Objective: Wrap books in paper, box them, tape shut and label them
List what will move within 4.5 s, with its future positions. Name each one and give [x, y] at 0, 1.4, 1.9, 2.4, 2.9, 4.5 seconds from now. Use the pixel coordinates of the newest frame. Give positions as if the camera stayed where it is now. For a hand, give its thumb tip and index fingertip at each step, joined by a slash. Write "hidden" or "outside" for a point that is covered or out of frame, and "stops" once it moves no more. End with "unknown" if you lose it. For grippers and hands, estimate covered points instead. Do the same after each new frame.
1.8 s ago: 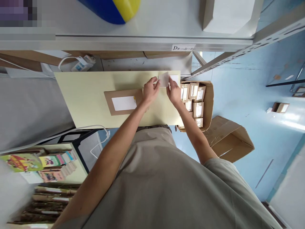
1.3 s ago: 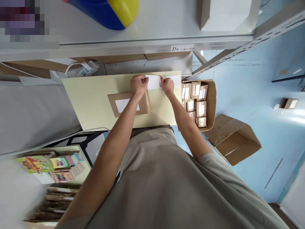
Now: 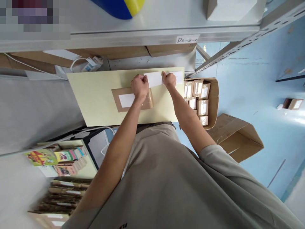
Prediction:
white adhesive label: [153, 79] [89, 104] [56, 115] [53, 119] [51, 127] [70, 119]
left hand: [147, 72]/[147, 78] [81, 125]/[79, 109] [37, 135]/[53, 132] [30, 141]/[46, 136] [44, 146]/[48, 145] [36, 104]/[21, 88]

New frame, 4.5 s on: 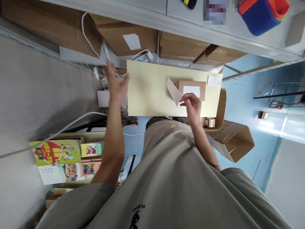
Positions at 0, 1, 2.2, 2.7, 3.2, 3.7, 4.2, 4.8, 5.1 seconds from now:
white adhesive label: [174, 91] [196, 93] [190, 90] [187, 90] stops
left hand: [132, 76]/[115, 60] [194, 92]/[185, 93] [185, 85]/[181, 89] [179, 87]/[178, 89] stops
right hand: [183, 94]/[183, 99] [211, 91]/[207, 94] [199, 89]/[197, 94] [196, 90]/[194, 93] [196, 90]/[194, 94] [196, 93]/[195, 93] [196, 88]/[195, 89] [187, 93]/[188, 94] [184, 85]/[183, 86]

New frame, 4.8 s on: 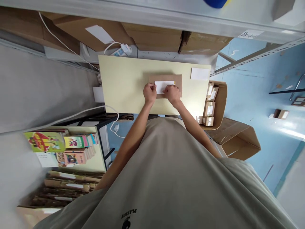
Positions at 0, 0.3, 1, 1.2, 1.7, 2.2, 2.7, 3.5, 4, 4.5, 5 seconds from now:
small brown cardboard box: [165, 85] [165, 85] [165, 85] [165, 85] [163, 84] [164, 92] [169, 104] [227, 111] [220, 100] [218, 94] [218, 94]
left hand: [155, 85]/[154, 86] [154, 85]/[155, 86] [155, 82]/[155, 86] [157, 82]/[154, 84] [159, 90]/[153, 84] [153, 103]/[153, 96] [157, 100]/[157, 96] [226, 111]/[230, 106] [219, 101]/[223, 96] [217, 105]/[219, 101] [207, 110]/[207, 106]
right hand: [164, 89]/[164, 91] [160, 81]/[159, 82] [157, 80]/[159, 82] [156, 79]/[160, 83] [169, 90]/[172, 86] [182, 99]/[186, 97] [182, 113]/[183, 110] [226, 121]/[222, 121] [219, 108]/[216, 107] [220, 98]/[217, 97] [221, 112]/[215, 109]

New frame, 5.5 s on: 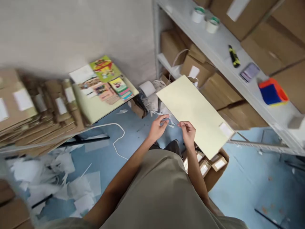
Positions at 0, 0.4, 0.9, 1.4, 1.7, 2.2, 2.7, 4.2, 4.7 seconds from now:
white book with brown picture: [86, 80] [86, 80] [86, 80] [86, 80] [86, 80] [86, 80] [83, 80] [77, 79] [79, 82]
left hand: [167, 121]/[169, 117] [112, 108]/[115, 105] [96, 99]/[96, 98] [103, 102]/[103, 103] [103, 102]/[103, 103] [104, 101]/[103, 103] [89, 92]/[86, 93] [87, 94]/[87, 94] [87, 95]/[86, 95]
right hand: [181, 122]/[179, 125] [129, 104]/[133, 108] [97, 86]/[103, 90] [106, 95]/[109, 95] [107, 96]/[109, 97] [107, 96]/[108, 97] [109, 98]/[112, 96] [86, 84]/[92, 85] [88, 87]/[94, 89]

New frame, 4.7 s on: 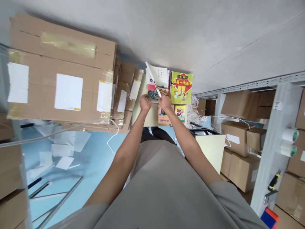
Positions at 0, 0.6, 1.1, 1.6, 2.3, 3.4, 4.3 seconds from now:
small pink book: [164, 115] [164, 115] [164, 115] [164, 115] [164, 115] [178, 135] [224, 173]
white book with brown picture: [153, 80] [159, 74] hidden hidden hidden hidden hidden
white and pink book: [152, 86] [151, 77] [149, 68] [156, 85] [158, 85] stops
left hand: [150, 97]/[149, 95] [150, 90]/[148, 90] [140, 91]/[139, 89] [148, 96]/[148, 93] unknown
right hand: [158, 95]/[158, 95] [156, 95]/[159, 86] [157, 93]/[155, 88] [164, 97]/[163, 95] [168, 97]/[167, 95] [182, 136]/[182, 132] [224, 177]/[220, 173]

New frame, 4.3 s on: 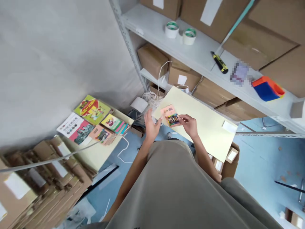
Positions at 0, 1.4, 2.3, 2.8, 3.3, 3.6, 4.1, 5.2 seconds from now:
small pink book: [171, 116] [207, 101] [210, 100] [210, 103] [211, 102] [210, 104] [207, 107] [208, 102]
left hand: [163, 117]/[157, 110] [198, 101]/[193, 101] [203, 106]/[200, 108] [203, 101]/[197, 101] [201, 101]/[195, 101] [200, 100]/[189, 103] [199, 104]/[194, 103] [205, 108]/[208, 106]
right hand: [177, 118]/[176, 118] [215, 103]/[210, 104] [208, 104]/[205, 101] [218, 103]/[206, 105] [219, 106]/[212, 106] [218, 107]/[211, 106] [215, 107]/[207, 107] [202, 106]/[200, 108]

